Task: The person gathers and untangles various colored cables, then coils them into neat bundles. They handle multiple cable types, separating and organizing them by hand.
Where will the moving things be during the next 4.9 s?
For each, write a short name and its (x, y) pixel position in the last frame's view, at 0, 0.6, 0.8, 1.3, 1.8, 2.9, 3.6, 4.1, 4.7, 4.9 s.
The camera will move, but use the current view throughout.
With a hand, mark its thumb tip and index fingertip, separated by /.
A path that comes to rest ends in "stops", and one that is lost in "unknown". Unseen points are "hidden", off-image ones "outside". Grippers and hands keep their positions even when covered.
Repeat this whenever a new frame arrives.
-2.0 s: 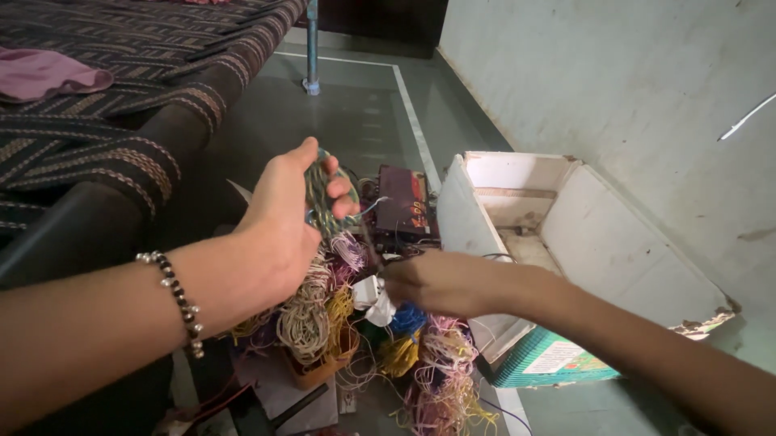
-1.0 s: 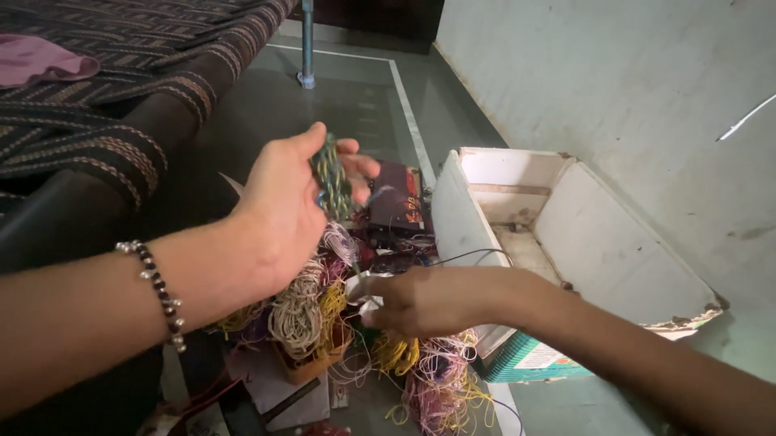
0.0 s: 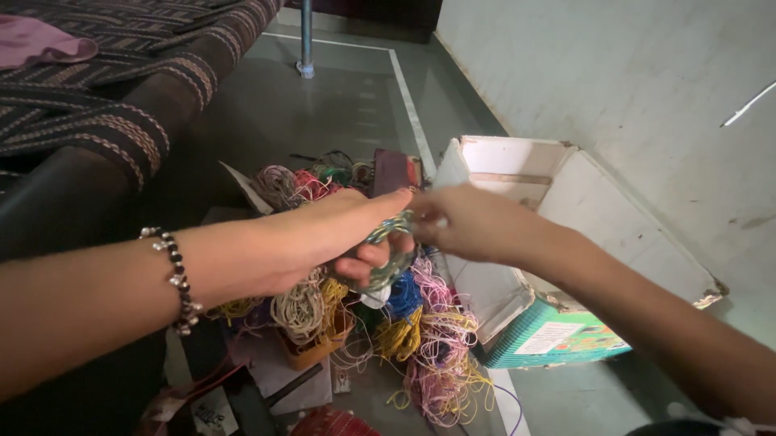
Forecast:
green and yellow twisted cable: (378, 248) (386, 225) (379, 188) (302, 143) (338, 185) (394, 248) (319, 131) (291, 134) (363, 223) (391, 217)
left hand: (406, 198)/(399, 259) (394, 137)/(383, 212) (359, 107)/(374, 183) (302, 98)/(314, 122) (331, 136)/(346, 178) (419, 189)/(394, 230) (330, 102)/(345, 118) (335, 160)/(304, 154) (383, 184)/(373, 241) (405, 158)/(396, 220)
right hand: (416, 232)/(411, 220) (441, 136)/(441, 152) (422, 181)/(429, 180) (384, 191)/(382, 204) (413, 168)/(411, 90) (411, 167)/(411, 163) (329, 293)/(329, 280) (337, 212)/(340, 220) (400, 206)/(397, 199) (419, 211)/(414, 204)

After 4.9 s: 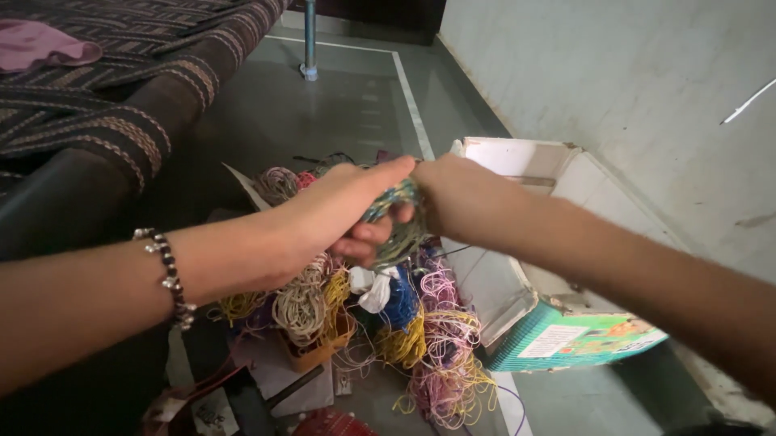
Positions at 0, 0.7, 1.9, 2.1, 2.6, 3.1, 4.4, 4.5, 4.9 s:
green and yellow twisted cable: (393, 222) (342, 152) (393, 198) (371, 165) (304, 101) (332, 200) (356, 246) (357, 246) (401, 211)
left hand: (405, 163)/(397, 225) (324, 84)/(335, 131) (409, 135)/(398, 191) (357, 96)/(369, 150) (357, 112)/(343, 136) (350, 177)/(349, 222) (392, 186)/(375, 230) (390, 188)/(376, 230) (393, 132)/(406, 209)
right hand: (422, 215)/(416, 208) (448, 104)/(438, 126) (412, 176)/(393, 154) (386, 223)/(366, 205) (335, 261)/(325, 247) (372, 208)/(359, 195) (406, 199)/(403, 160) (392, 205)/(376, 154) (411, 194)/(402, 153)

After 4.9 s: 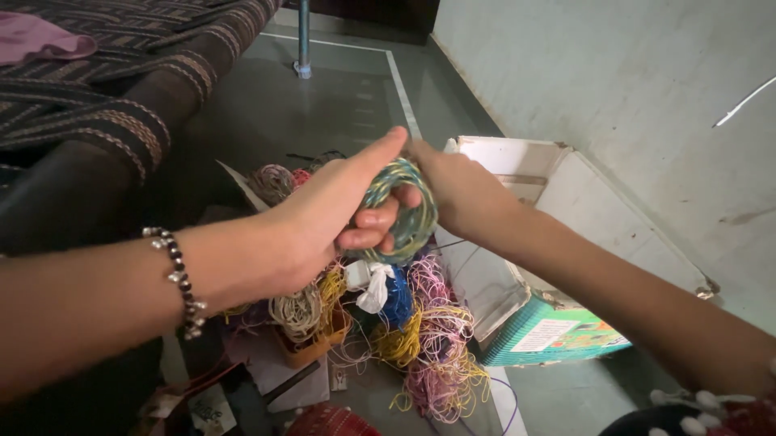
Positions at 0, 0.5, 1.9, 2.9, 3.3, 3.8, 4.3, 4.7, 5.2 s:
green and yellow twisted cable: (398, 211) (341, 161) (326, 271) (392, 255) (390, 245) (400, 215) (327, 141) (289, 158) (343, 230)
left hand: (393, 132)/(404, 208) (317, 96)/(349, 146) (386, 246)/(375, 278) (428, 230)/(399, 262) (401, 179)/(401, 247) (405, 147)/(406, 214) (342, 104)/(344, 142) (338, 159)/(313, 179) (354, 186)/(358, 225)
right hand: (407, 194)/(399, 154) (381, 228)/(390, 228) (369, 274)/(379, 251) (408, 199)/(411, 194) (402, 226)/(369, 190) (382, 210)/(362, 193) (346, 260)/(338, 258) (324, 236)/(319, 231) (375, 205)/(370, 196)

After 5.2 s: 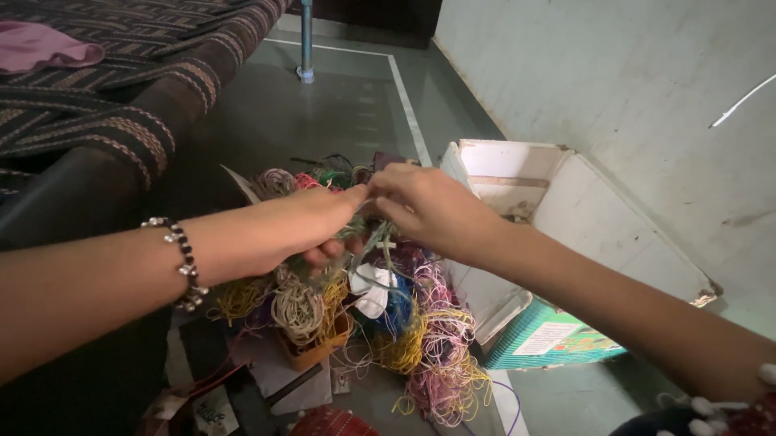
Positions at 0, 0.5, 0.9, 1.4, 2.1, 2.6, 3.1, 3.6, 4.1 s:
green and yellow twisted cable: (346, 233) (376, 223) (373, 204) (311, 181) (332, 213) (342, 218) (316, 170) (344, 195) (340, 189)
left hand: (357, 188)/(360, 227) (384, 162)/(379, 217) (362, 144)/(363, 199) (283, 110)/(298, 152) (335, 160)/(335, 199) (372, 181)/(345, 217) (328, 135)/(308, 181) (368, 163)/(339, 199) (353, 143)/(334, 178)
right hand: (377, 207)/(372, 198) (394, 196)/(384, 190) (388, 222)/(393, 193) (395, 170)/(393, 186) (418, 308)/(390, 193) (364, 226)/(353, 227) (404, 203)/(406, 211) (368, 239)/(347, 212) (424, 163)/(406, 168)

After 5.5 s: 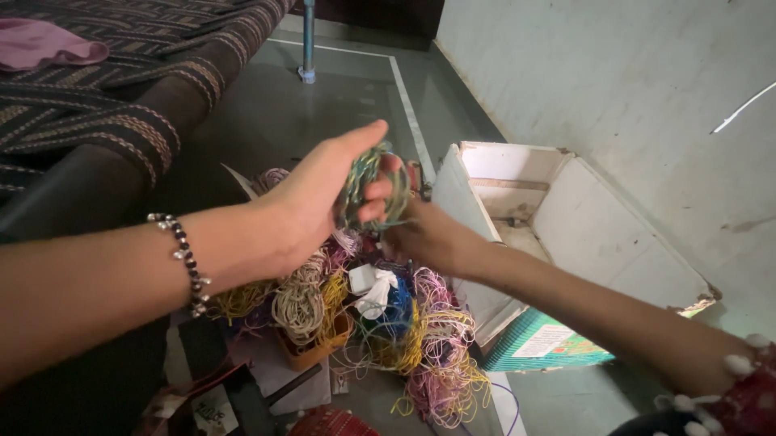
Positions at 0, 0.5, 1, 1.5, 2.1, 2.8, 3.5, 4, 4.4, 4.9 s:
green and yellow twisted cable: (371, 191) (306, 107) (302, 159) (350, 199) (369, 184) (298, 174) (378, 217) (324, 124) (290, 139) (340, 242)
left hand: (381, 126)/(388, 174) (344, 107)/(344, 140) (350, 167)/(328, 191) (356, 165)/(358, 217) (367, 118)/(386, 178) (282, 105)/(304, 143) (396, 158)/(392, 211) (350, 101)/(351, 138) (354, 142)/(327, 171) (372, 186)/(360, 246)
right hand: (388, 236)/(378, 231) (307, 260)/(313, 266) (357, 209)/(363, 199) (393, 174)/(395, 169) (377, 233)/(352, 209) (413, 241)/(401, 235) (380, 231)/(365, 218) (335, 287)/(326, 295) (337, 234)/(328, 234) (395, 196)/(392, 192)

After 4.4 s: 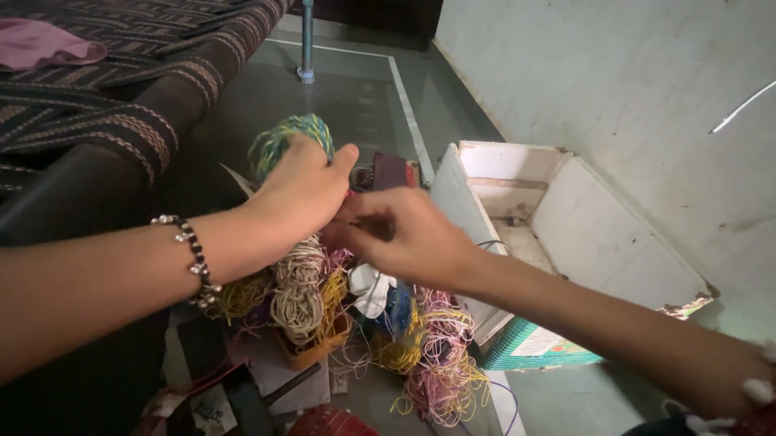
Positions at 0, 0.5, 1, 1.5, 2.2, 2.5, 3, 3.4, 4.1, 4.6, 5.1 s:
green and yellow twisted cable: (291, 140) (341, 243) (352, 199) (341, 199) (348, 221) (352, 230) (376, 214) (357, 182) (289, 117) (321, 240) (371, 226)
left hand: (355, 144)/(328, 173) (373, 188)/(360, 247) (358, 143)/(350, 192) (342, 139)/(334, 180) (371, 172)/(355, 211) (374, 180)/(367, 214) (392, 159)/(403, 190) (361, 122)/(380, 154) (342, 111)/(337, 154) (347, 183)/(354, 213) (388, 163)/(385, 222)
right hand: (338, 235)/(329, 235) (395, 198)/(392, 194) (434, 236)/(431, 228) (405, 248)/(408, 187) (372, 202)/(362, 209) (385, 194)/(373, 201) (388, 228)/(370, 218) (359, 226)/(341, 243) (320, 258)/(320, 270) (348, 223)/(351, 221) (399, 173)/(395, 186)

